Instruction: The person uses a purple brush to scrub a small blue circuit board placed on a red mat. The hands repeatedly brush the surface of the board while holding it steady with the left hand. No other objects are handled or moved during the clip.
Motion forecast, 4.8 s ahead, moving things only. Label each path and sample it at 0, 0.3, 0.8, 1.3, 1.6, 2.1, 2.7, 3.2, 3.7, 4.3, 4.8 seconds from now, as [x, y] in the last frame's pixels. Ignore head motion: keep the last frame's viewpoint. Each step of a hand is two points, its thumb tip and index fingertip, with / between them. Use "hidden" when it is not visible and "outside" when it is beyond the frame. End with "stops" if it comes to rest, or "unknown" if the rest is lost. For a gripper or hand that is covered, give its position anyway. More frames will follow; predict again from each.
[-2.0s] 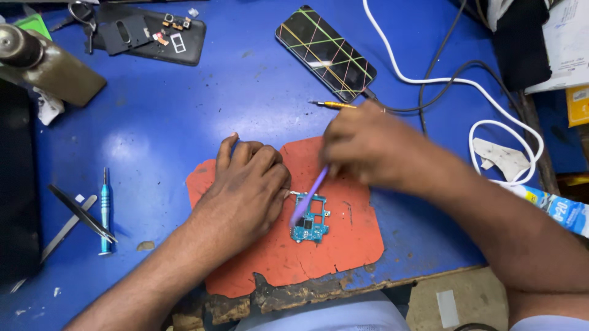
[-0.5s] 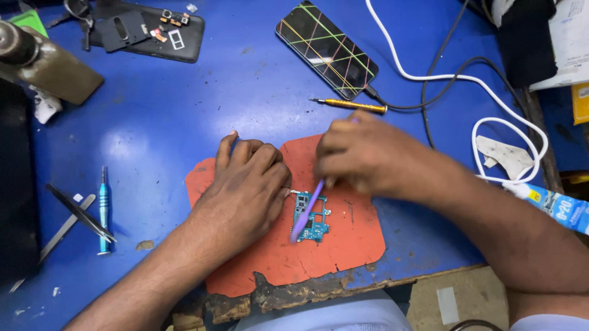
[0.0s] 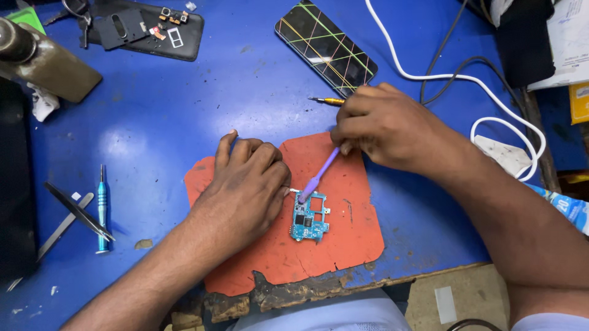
purple brush: [327, 164] [325, 165] [311, 199] [321, 172] [317, 181] [312, 186] [322, 167] [315, 204] [330, 189] [335, 182] [330, 202]
right hand: [341, 160]/[329, 157] [342, 167]/[329, 162] [341, 171]/[327, 166] [341, 166]/[331, 163] [339, 170]/[327, 164] [340, 162]/[328, 159] [338, 161]/[323, 159] [350, 179]/[332, 174] [350, 176]/[333, 174] [353, 173]/[339, 172] [357, 178]/[339, 177]

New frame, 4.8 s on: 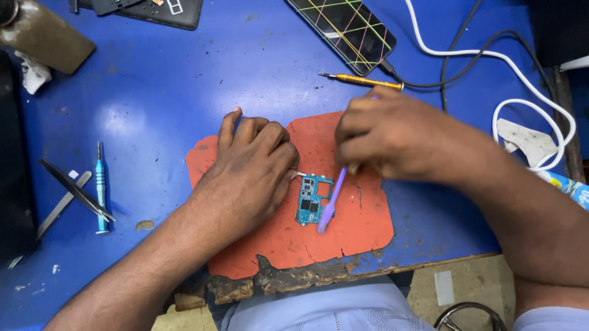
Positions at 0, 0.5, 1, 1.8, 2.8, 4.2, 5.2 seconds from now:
purple brush: [338, 187] [328, 175] [329, 159] [322, 167] [318, 178] [321, 175] [321, 180]
right hand: [367, 162]/[349, 161] [355, 156]/[340, 152] [348, 150]/[336, 148] [355, 140]/[336, 140] [357, 146]/[335, 146] [354, 149]/[339, 148] [359, 149]/[339, 149]

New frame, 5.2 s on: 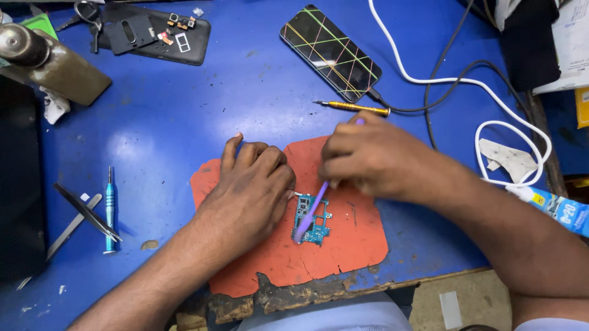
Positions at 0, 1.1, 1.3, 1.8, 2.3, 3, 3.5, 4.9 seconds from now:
purple brush: [318, 199] [327, 181] [317, 199] [328, 174] [319, 186] [318, 186] [324, 177] [329, 170]

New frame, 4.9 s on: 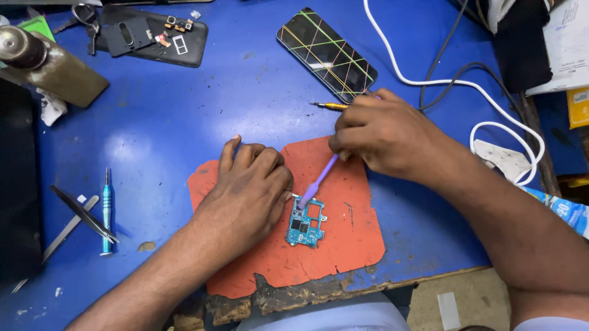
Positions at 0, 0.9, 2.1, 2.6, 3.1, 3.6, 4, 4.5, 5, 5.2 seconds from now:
purple brush: [326, 170] [317, 195] [316, 189] [320, 180] [312, 194] [323, 171] [323, 170] [308, 207] [322, 178] [310, 205]
right hand: [345, 170]/[331, 167] [344, 173]/[328, 171] [340, 165]/[330, 164] [346, 166]/[330, 165] [339, 169]/[324, 167] [343, 165]/[341, 153] [334, 163]/[335, 158] [335, 174]/[327, 171] [339, 169]/[331, 166] [337, 176]/[330, 171]

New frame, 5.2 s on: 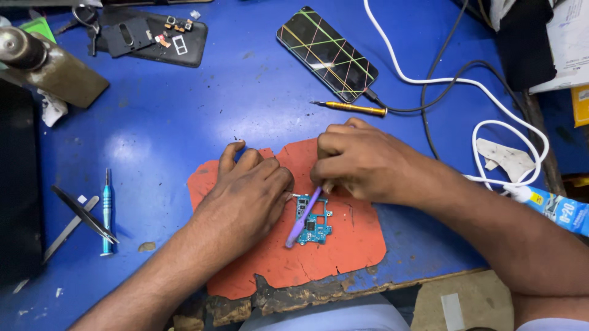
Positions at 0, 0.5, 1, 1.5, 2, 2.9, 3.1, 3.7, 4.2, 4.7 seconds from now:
purple brush: [311, 203] [323, 177] [313, 195] [327, 175] [313, 196] [324, 178] [315, 196] [308, 207] [324, 176] [309, 207]

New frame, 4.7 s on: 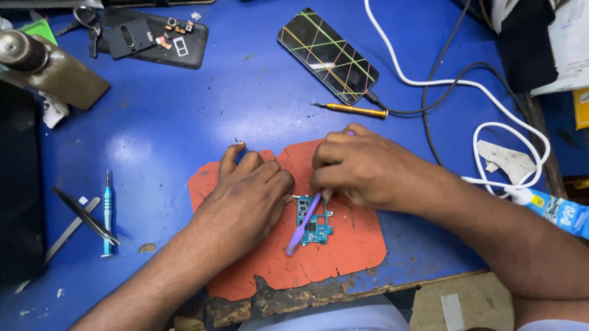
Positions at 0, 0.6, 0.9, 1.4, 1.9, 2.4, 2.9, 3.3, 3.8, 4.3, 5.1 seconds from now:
purple brush: [311, 210] [316, 191] [321, 182] [315, 205] [326, 176] [315, 202] [326, 176] [319, 185] [312, 205] [322, 179] [311, 209]
right hand: [339, 182]/[327, 175] [340, 175]/[334, 170] [343, 170]/[333, 169] [342, 179]/[330, 176] [341, 171]/[329, 167] [341, 176]/[335, 170] [339, 177]/[328, 173] [341, 174]/[332, 171] [342, 182]/[330, 177] [340, 176]/[326, 170] [341, 183]/[326, 177]

